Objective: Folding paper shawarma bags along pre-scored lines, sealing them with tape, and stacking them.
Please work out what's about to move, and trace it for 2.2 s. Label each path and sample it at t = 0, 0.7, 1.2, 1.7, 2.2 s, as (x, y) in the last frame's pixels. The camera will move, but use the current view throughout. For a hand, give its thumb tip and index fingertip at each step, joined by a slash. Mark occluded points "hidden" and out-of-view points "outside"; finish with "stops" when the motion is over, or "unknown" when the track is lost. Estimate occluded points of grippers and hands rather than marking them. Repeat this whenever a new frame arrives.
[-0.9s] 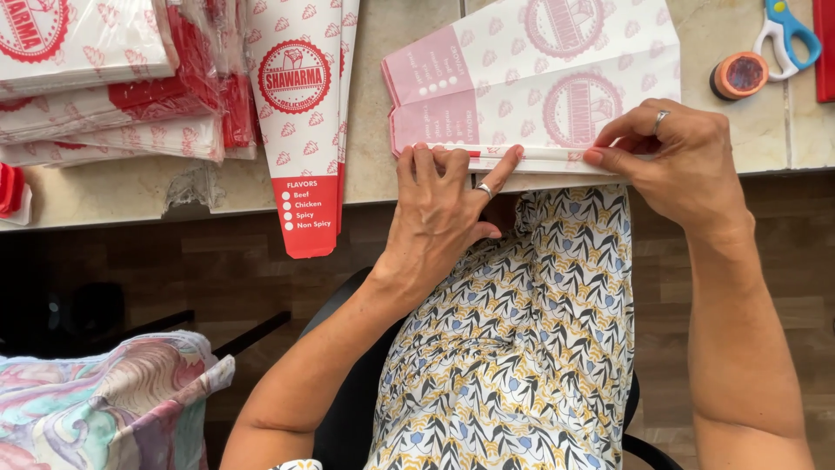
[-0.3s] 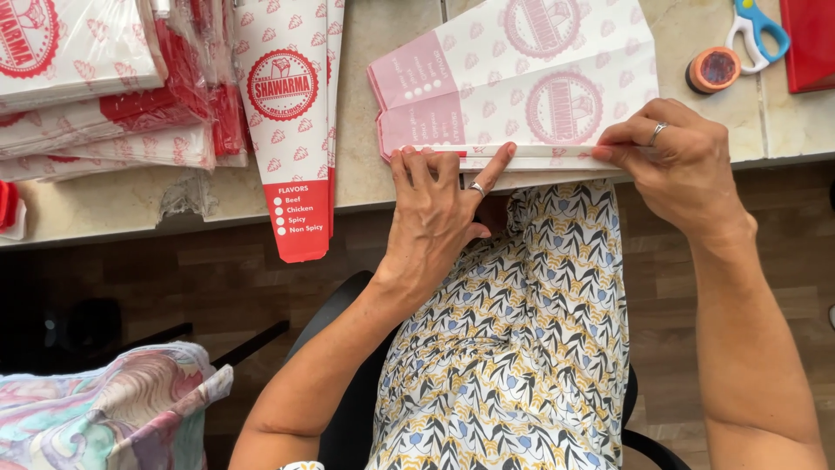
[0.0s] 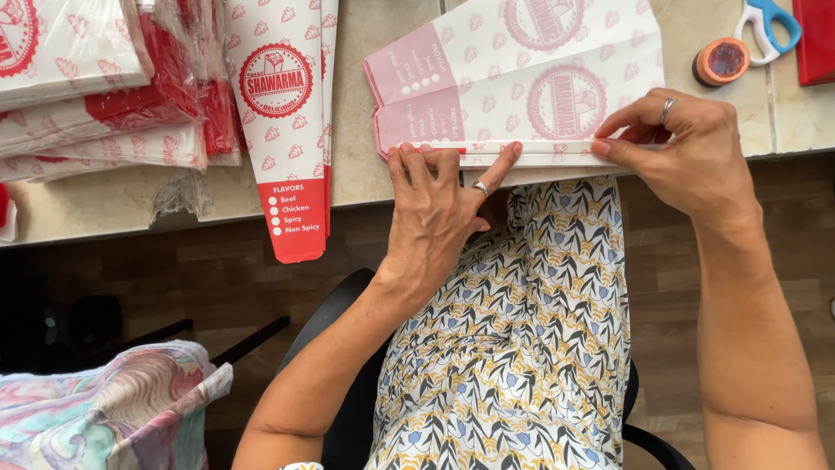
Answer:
small orange tape roll: (722, 61) (722, 61) (584, 134) (562, 154) (553, 150)
left hand: (486, 226)/(520, 145) (487, 218)/(521, 140) (490, 214)/(521, 138) (490, 216)/(518, 142) (484, 207)/(518, 139)
right hand: (591, 145)/(601, 134) (688, 120)/(699, 98) (570, 146)/(580, 116) (541, 164)/(549, 147) (534, 165)/(544, 137)

